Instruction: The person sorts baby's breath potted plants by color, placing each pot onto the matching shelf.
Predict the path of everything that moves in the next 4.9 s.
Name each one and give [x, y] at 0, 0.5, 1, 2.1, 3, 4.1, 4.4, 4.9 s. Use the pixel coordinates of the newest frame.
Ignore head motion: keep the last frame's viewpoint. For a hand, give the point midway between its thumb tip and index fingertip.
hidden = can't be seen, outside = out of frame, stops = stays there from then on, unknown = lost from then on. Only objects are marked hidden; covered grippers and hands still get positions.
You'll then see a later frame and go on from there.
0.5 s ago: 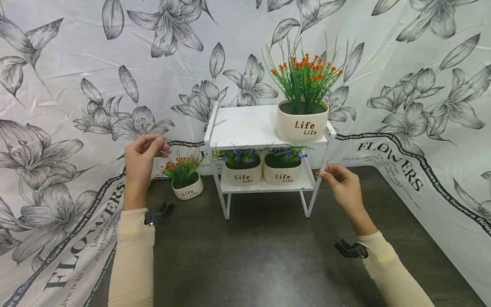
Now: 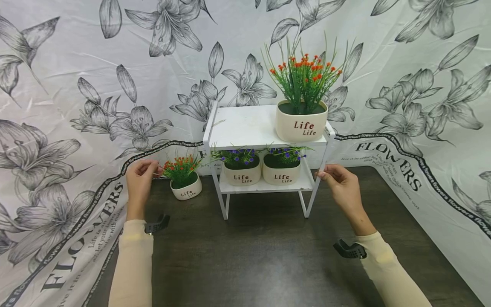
orange baby's breath in a cream pot: [185, 182] [185, 182] [185, 181] [189, 183] [176, 163] [167, 111] [175, 102] [211, 94]
left hand: [154, 162] [154, 182] [168, 186] [182, 186] [172, 168] [162, 119] [171, 109] [204, 99]

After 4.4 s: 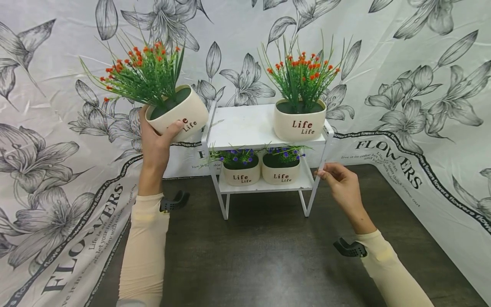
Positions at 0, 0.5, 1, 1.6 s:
orange baby's breath in a cream pot: [170, 103] [207, 94] [235, 101] [242, 110]
left hand: [168, 110] [201, 100] [224, 105] [231, 114]

